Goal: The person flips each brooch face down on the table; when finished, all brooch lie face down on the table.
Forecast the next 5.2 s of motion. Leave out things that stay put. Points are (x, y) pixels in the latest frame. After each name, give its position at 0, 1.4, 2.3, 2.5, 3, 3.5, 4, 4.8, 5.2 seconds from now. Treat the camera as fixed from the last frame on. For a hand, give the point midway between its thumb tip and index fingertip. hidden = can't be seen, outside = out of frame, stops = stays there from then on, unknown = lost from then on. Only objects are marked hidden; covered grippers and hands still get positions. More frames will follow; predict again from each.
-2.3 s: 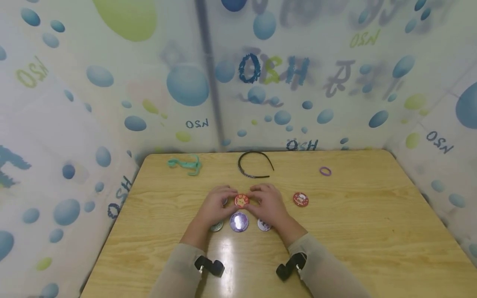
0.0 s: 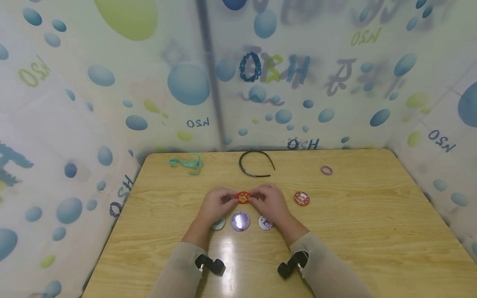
left hand: (234, 199) (238, 204) (235, 204) (236, 203) (244, 198) (263, 196) stops
right hand: (245, 197) (246, 199) (245, 200) (247, 196) (269, 195) stops

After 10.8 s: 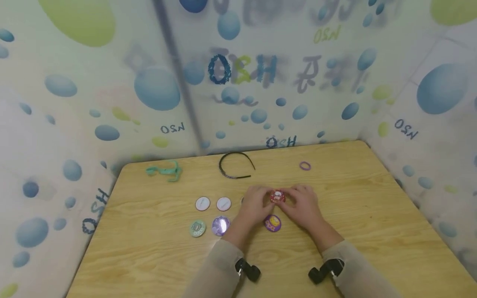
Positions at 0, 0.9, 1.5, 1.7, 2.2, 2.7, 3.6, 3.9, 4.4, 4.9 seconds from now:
right hand: (274, 198) (276, 195) (276, 195) (276, 196) (277, 197) (276, 200) (276, 200) (275, 201) (274, 201) (267, 222)

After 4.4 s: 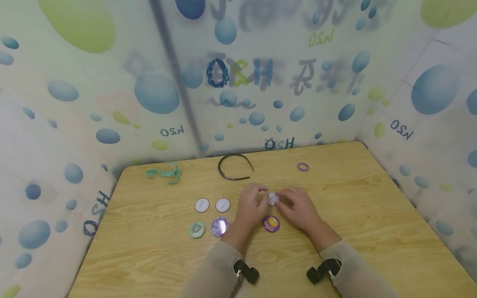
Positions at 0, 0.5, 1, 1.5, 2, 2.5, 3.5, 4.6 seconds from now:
left hand: (265, 193) (266, 206) (264, 221) stops
right hand: (272, 202) (266, 223) (273, 225) stops

